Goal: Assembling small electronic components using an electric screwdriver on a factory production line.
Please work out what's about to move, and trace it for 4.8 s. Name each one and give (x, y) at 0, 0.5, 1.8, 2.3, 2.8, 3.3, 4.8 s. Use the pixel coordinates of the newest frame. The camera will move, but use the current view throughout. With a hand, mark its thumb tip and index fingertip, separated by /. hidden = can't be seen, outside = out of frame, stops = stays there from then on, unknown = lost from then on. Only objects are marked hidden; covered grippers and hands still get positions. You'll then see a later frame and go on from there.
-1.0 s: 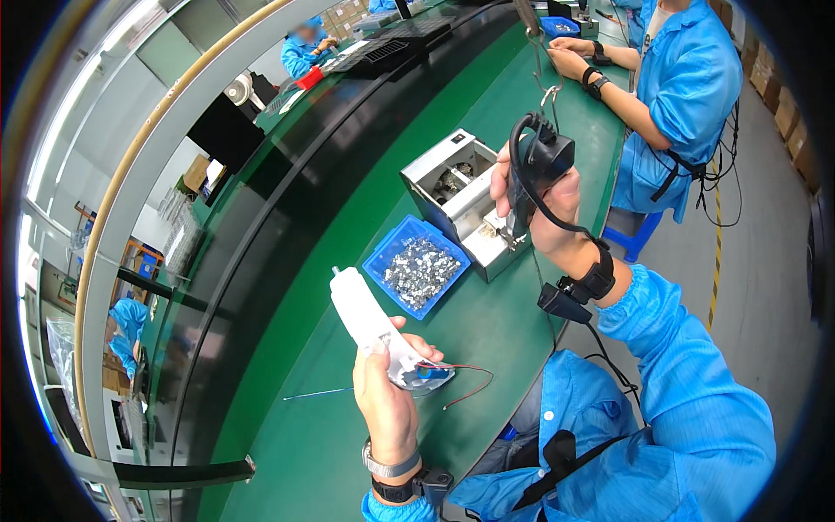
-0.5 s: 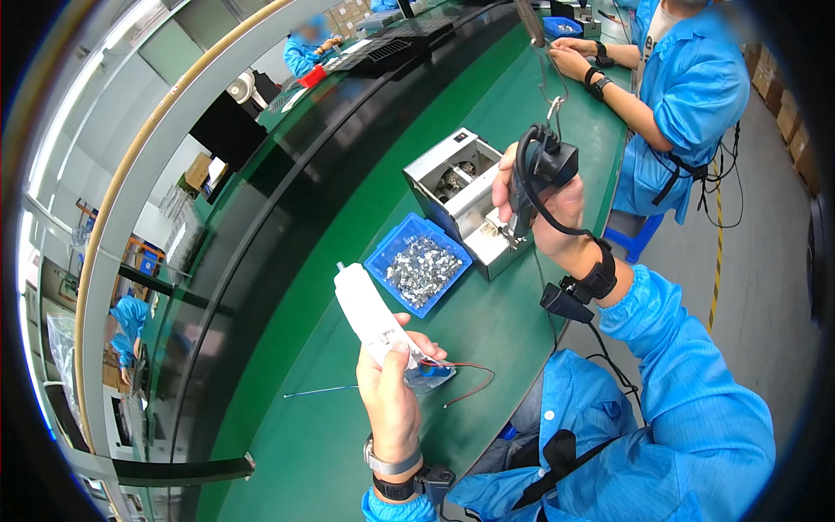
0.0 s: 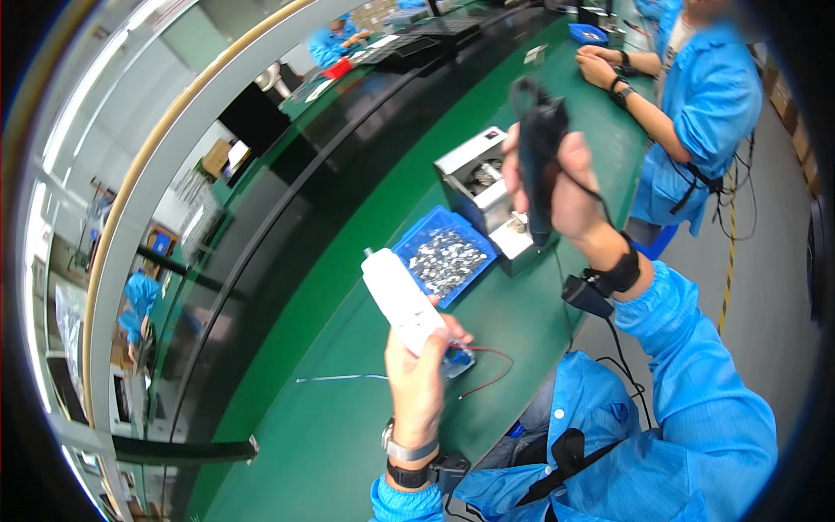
white curved plastic housing with wires: (410, 309) hidden (422, 317) (279, 274) (316, 263) stops
dark electric screwdriver: (540, 159) (455, 170) (372, 172) (401, 140) stops
right hand: (587, 127)/(507, 145) (606, 103)/(359, 157) (471, 118)/(308, 198) (457, 258)/(446, 240) (441, 281)/(431, 269) (435, 262)/(429, 256) (439, 278)/(429, 267)

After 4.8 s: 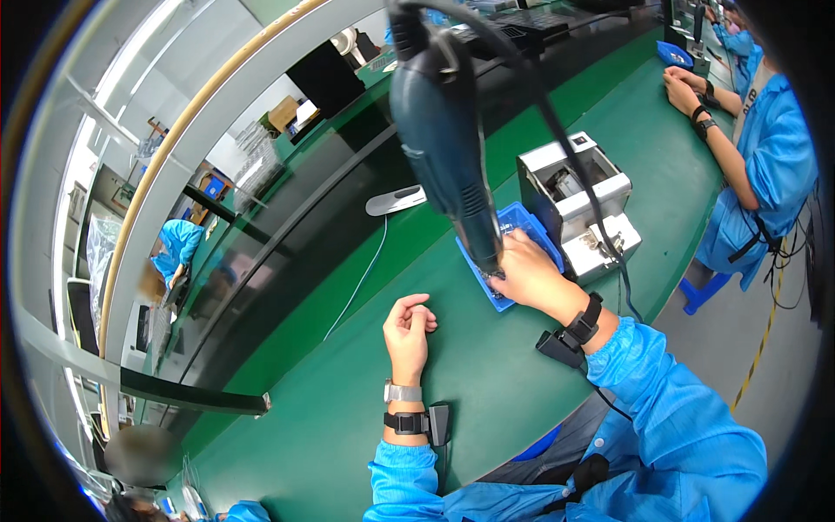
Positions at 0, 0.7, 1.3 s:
right hand: (493, 277)/(486, 262) (499, 257)/(497, 253) (526, 244)/(514, 239)

